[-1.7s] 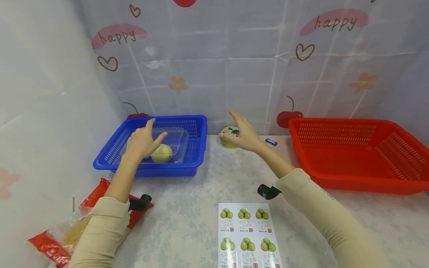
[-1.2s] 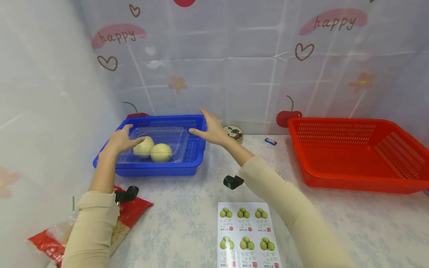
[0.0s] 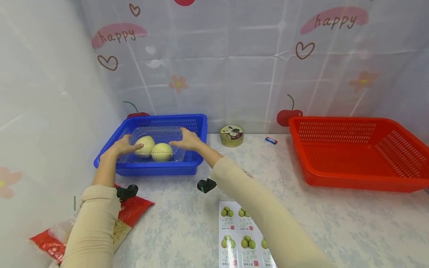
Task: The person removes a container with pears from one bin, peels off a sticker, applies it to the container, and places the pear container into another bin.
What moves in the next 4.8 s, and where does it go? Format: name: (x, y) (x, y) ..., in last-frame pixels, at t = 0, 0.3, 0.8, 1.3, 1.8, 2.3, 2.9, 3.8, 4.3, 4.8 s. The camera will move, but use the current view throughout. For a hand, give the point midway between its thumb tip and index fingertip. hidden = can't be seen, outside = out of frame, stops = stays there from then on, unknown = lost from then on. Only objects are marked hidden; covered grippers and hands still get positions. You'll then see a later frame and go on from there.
clear plastic container with pears: (154, 144) (154, 144) (155, 144) (155, 139) (157, 132) (161, 127) (171, 122) (200, 123) (212, 124) (226, 128)
left hand: (138, 139) (137, 140) (138, 140) (135, 135) (133, 127) (136, 122) (141, 116) (168, 118) (178, 120) (193, 125)
right hand: (177, 135) (178, 139) (181, 137) (181, 131) (183, 123) (190, 118) (202, 114) (233, 118) (248, 119) (264, 122)

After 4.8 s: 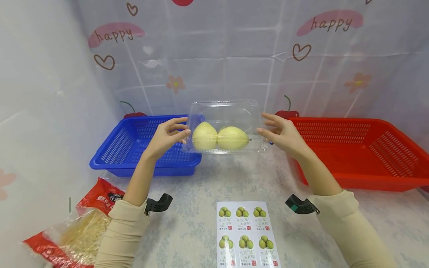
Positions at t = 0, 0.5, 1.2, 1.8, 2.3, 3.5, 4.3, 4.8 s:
clear plastic container with pears: (225, 129) (239, 134) (247, 147) (249, 154) (248, 159) (245, 164) stops
left hand: (191, 125) (203, 133) (213, 148) (218, 157) (220, 160) (221, 163) (224, 169) (235, 191)
right hand: (262, 122) (277, 127) (285, 141) (284, 150) (282, 155) (278, 162) (278, 170) (287, 184)

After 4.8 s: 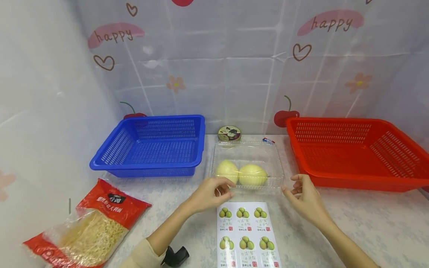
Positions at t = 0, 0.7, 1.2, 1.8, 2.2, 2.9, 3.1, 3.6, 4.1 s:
pear label sticker: (261, 219) (261, 219) (261, 219) (258, 219) (257, 216) (254, 215) (253, 213) stops
sheet of pear stickers: (245, 236) (246, 236) (243, 236) (242, 237) (242, 235) (240, 234) (239, 233) stops
left hand: (236, 192) (237, 207) (236, 212) (235, 215) (239, 209) (245, 202) (245, 197) stops
right hand: (288, 185) (276, 208) (266, 208) (263, 206) (262, 208) (256, 202) (254, 202) (254, 202) (256, 205)

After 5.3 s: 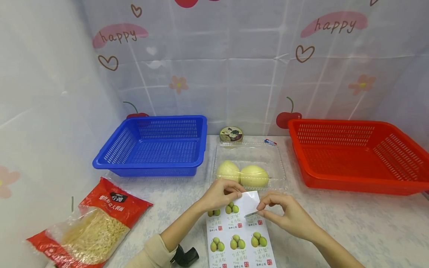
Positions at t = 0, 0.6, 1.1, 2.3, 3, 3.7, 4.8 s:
pear label sticker: (254, 216) (255, 209) (253, 203) (249, 170) (248, 159) stops
left hand: (244, 194) (247, 197) (251, 193) (246, 161) (245, 150) stops
right hand: (260, 212) (265, 203) (264, 196) (257, 163) (255, 152) stops

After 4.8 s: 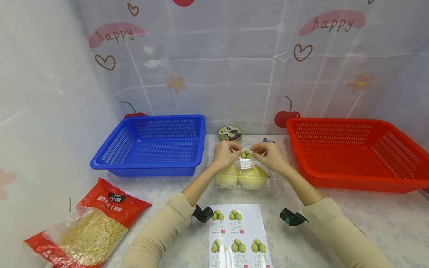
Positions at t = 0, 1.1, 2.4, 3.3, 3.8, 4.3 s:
left hand: (244, 151) (245, 158) (246, 161) (242, 171) (233, 169) (226, 165)
right hand: (254, 153) (252, 155) (249, 162) (255, 170) (270, 166) (271, 167)

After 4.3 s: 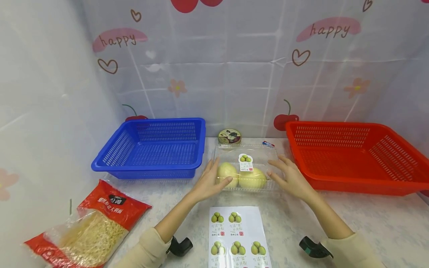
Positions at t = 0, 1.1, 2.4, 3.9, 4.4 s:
clear plastic container with pears: (246, 168) (247, 169) (246, 165) (274, 137) (289, 132)
pear label sticker: (246, 162) (245, 163) (246, 158) (274, 130) (287, 125)
left hand: (226, 167) (222, 165) (219, 164) (242, 142) (256, 138)
right hand: (270, 169) (255, 177) (278, 162) (312, 132) (326, 127)

